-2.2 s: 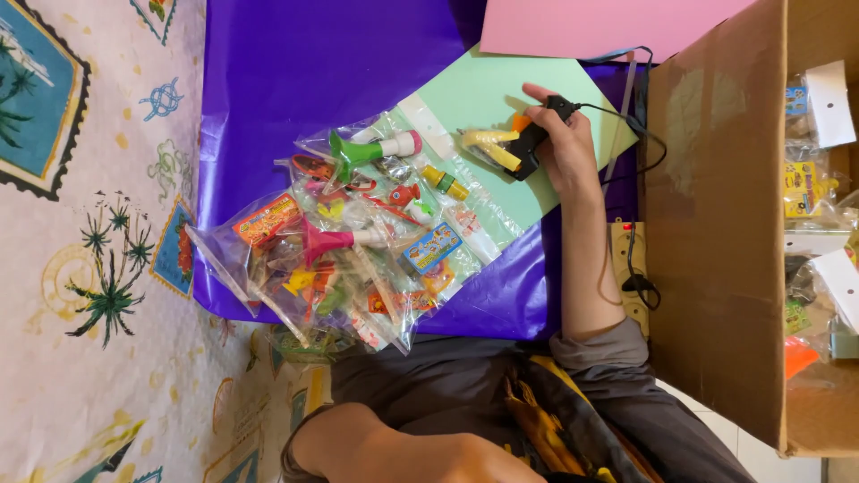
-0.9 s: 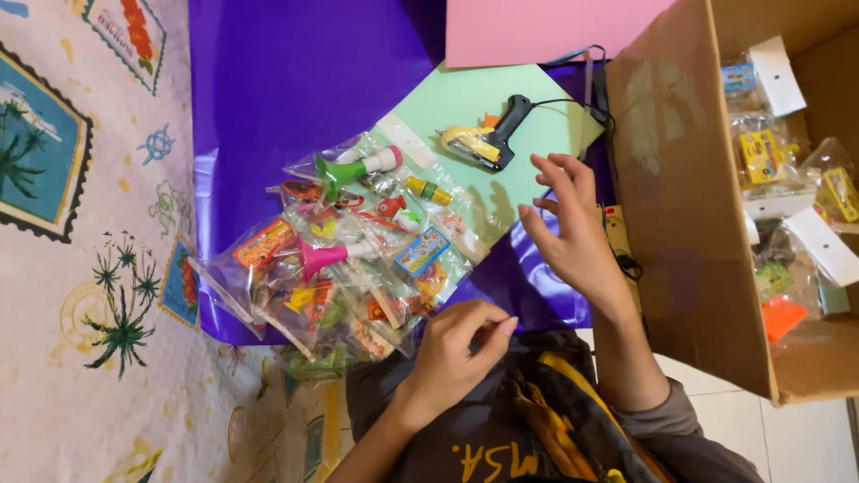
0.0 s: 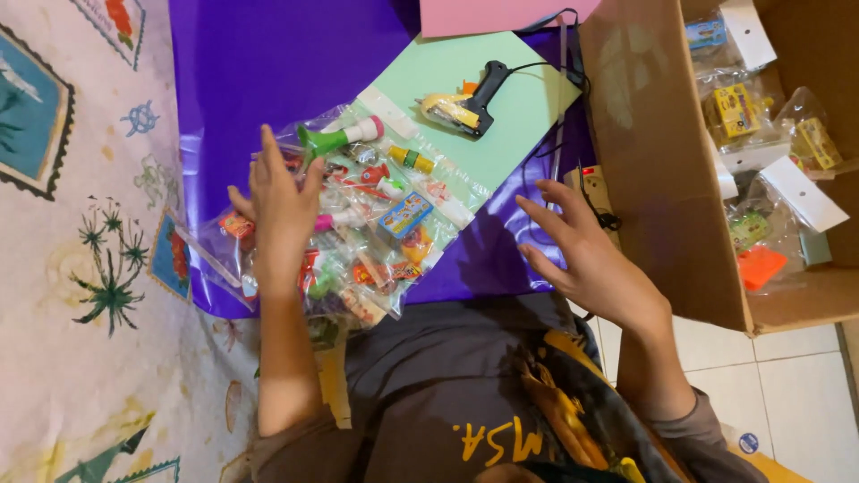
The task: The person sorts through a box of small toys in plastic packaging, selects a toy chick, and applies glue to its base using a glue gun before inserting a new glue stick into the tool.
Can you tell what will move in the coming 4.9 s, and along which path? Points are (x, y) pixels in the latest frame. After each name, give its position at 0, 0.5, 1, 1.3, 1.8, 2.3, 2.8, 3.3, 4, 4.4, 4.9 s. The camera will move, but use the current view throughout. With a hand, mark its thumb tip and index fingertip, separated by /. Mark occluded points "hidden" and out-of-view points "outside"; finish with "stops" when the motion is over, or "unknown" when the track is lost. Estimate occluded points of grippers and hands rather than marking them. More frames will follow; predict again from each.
small bag of green, pink and blue toys: hidden hidden hidden hidden hidden (771, 139) (771, 139) (771, 139) (771, 139) (744, 143) (837, 76)
bagged orange toy bus: hidden hidden (685, 192) (685, 192) (690, 248) (647, 231) (782, 94) (693, 105) stops
bagged yellow toy bus: (734, 110) (734, 110) (734, 110) (734, 110) (689, 170) (641, 130) stops
left hand: (316, 163)/(269, 133) (428, 185)/(408, 151) (675, 299)/(730, 247) (686, 295)/(702, 264) (672, 309)/(668, 282) (673, 310)/(668, 287) (676, 311)/(672, 285) (664, 313)/(670, 285) (675, 313)/(679, 282) (676, 310)/(690, 282) (657, 285)/(694, 258)
right hand: (525, 248)/(519, 200) (595, 254)/(590, 201) (818, 224)/(815, 176) (776, 166)/(780, 123) (736, 236)/(701, 235) (664, 255)/(641, 201) (781, 82)/(820, 58) (782, 140)/(785, 104) (760, 166)/(755, 137) (709, 197)/(693, 162) (797, 118)/(795, 93)

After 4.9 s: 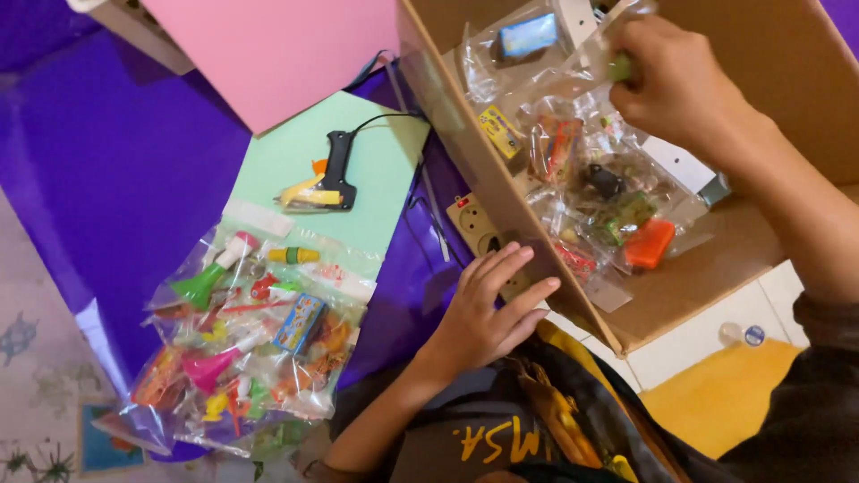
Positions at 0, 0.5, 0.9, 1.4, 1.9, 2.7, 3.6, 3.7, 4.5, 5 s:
small bag of green, pink and blue toys: (620, 67) (604, 93) (645, 151) hidden hidden hidden (615, 161) (615, 155) (477, 326) (441, 311)
bagged green toy bus: (624, 217) (624, 217) (624, 217) (609, 171) (594, 125) (603, 146) stops
left hand: (541, 307)/(554, 283) (476, 304)/(481, 289) (482, 310)/(491, 295) (566, 349)/(582, 336) (568, 338)/(591, 337) (551, 329)/(587, 340) (554, 325)/(590, 335) (559, 326)/(592, 334) (495, 331)/(472, 284) (458, 338)/(462, 330)
right hand: (630, 86)/(618, 63) (614, 88)/(619, 55) (669, 160)/(620, 136) (607, 251)/(560, 220) (601, 155)/(577, 122) (581, 197)/(589, 192) (600, 171)/(599, 163) (599, 165)/(596, 161) (473, 334)/(446, 329) (442, 331)/(405, 317)

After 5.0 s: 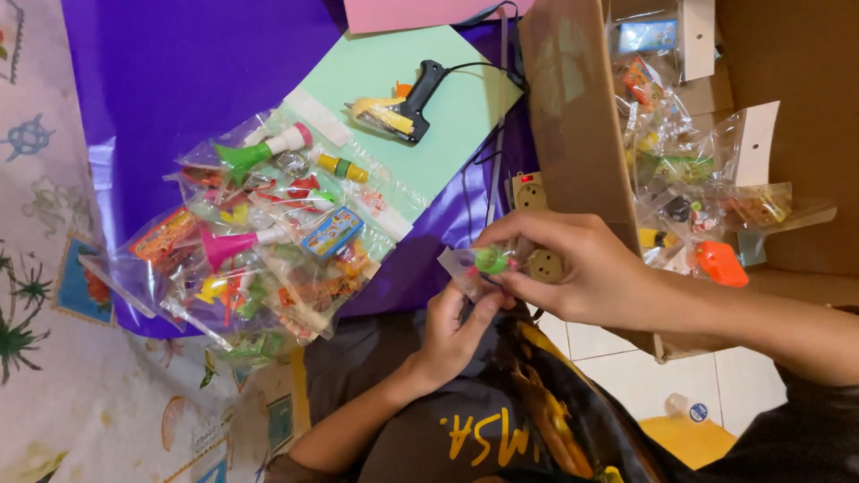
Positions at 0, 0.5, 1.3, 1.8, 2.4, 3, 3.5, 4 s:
bagged orange toy camera: (721, 264) (721, 261) (721, 256) (704, 270) (719, 240) (667, 209) (623, 182) (615, 227)
small bag of green, pink and blue toys: (489, 263) (576, 240) (642, 240) (642, 240) (642, 240) hidden hidden hidden
left hand: (496, 295)/(499, 290) (478, 283)/(494, 287) (498, 275)/(508, 286) (494, 273)/(506, 281) (455, 270)/(471, 274) (431, 275)/(449, 277) (455, 275)/(471, 281) (458, 267)/(473, 273)
right hand: (502, 274)/(477, 246) (594, 253)/(597, 201) (713, 281)/(690, 271) (722, 266)/(732, 249) (742, 209)/(723, 218) (664, 193)/(660, 162) (663, 194)/(650, 150) (606, 239)/(604, 221)

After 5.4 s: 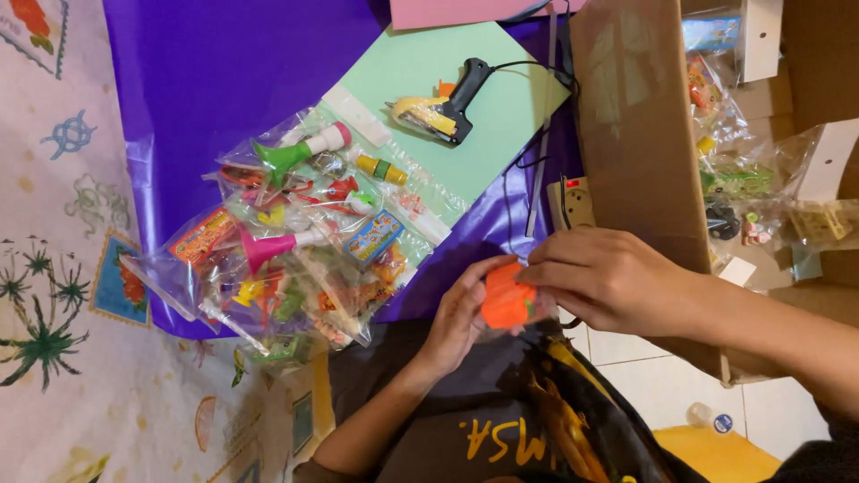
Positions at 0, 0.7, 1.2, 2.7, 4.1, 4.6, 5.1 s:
bagged orange toy camera: (510, 297) (508, 272) (512, 284) (512, 290) (735, 292) stops
small clear bag with tiny colorful pieces: hidden hidden hidden hidden (676, 200) (713, 190) (763, 178)
left hand: (479, 285)/(503, 254) (513, 298)/(508, 272) (515, 295)/(499, 257) (503, 296)/(498, 270) (558, 300)/(560, 293) (565, 290)/(566, 287) (565, 283)/(568, 283)
right hand: (538, 279)/(524, 282) (543, 265)/(523, 232) (545, 281)/(524, 278) (542, 286)/(527, 274) (822, 186)/(824, 209) (663, 234)/(644, 220) (663, 231)/(663, 224)

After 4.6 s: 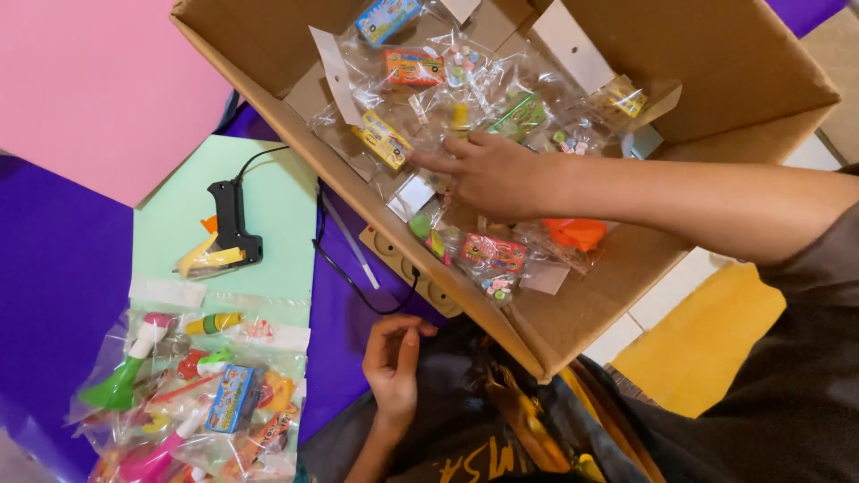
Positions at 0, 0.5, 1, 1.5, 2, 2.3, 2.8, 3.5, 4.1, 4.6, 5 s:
small clear bag with tiny colorful pieces: (441, 192) (440, 184) (437, 172) (251, 373) (211, 437) (192, 465) (259, 414) (305, 335) (296, 338) (280, 352) (262, 334)
left hand: (411, 331)/(415, 324) (405, 328)/(411, 323) (365, 344)/(372, 337) (277, 352)/(266, 328) (211, 435)/(205, 417) (179, 464)/(190, 453) (342, 392)/(318, 383) (345, 289)/(297, 270) (341, 312)/(297, 291) (331, 328)/(294, 307) (308, 335)/(276, 315)
right hand: (492, 200)/(472, 194) (475, 211)/(471, 205) (454, 171)/(412, 149) (264, 354)/(176, 330) (241, 403)/(205, 380) (221, 439)/(219, 432) (299, 398)/(314, 399) (333, 331)/(328, 336) (316, 334)/(313, 339) (301, 344)/(299, 354) (286, 311)/(285, 327)

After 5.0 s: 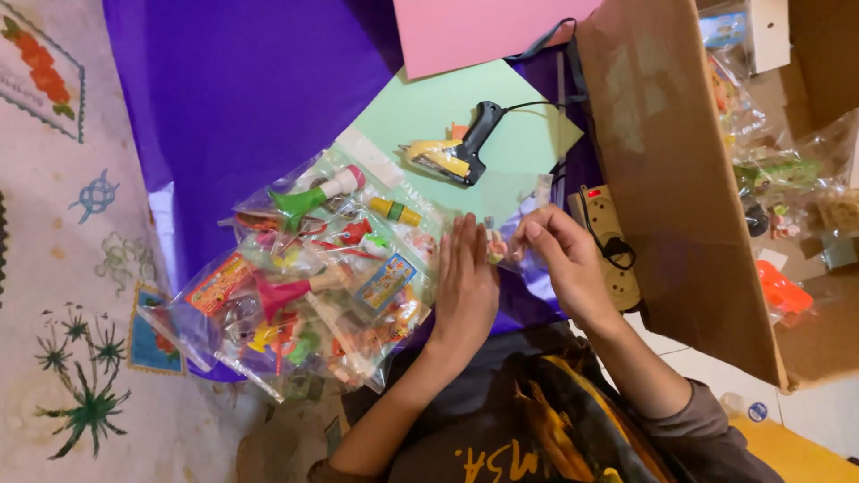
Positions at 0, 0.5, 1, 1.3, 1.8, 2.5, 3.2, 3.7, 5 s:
black and yellow glue gun: (460, 150) (460, 150) (460, 150) (460, 150) (460, 150) (460, 150) (460, 150) (460, 150) (473, 181)
pink paper sheet: (483, 30) (483, 30) (483, 30) (483, 30) outside outside outside stops
small clear bag with tiny colorful pieces: (507, 228) (499, 241) (516, 224) (510, 215) (508, 208) (496, 213) (485, 225) (495, 238) (334, 166)
left hand: (493, 258)/(481, 224) (483, 256)/(468, 223) (447, 293)/(438, 250) (413, 100)/(392, 69) (405, 10)/(401, 16) outside (411, 69)/(402, 60) (417, 99)/(408, 77) (322, 161)/(314, 132)
right hand: (532, 221)/(517, 235) (519, 232)/(509, 248) (535, 211)/(531, 229) (528, 206)/(522, 225) (524, 195)/(515, 217) (510, 198)/(505, 222) (500, 209)/(494, 230) (512, 220)/(505, 237) (471, 157)/(510, 171)

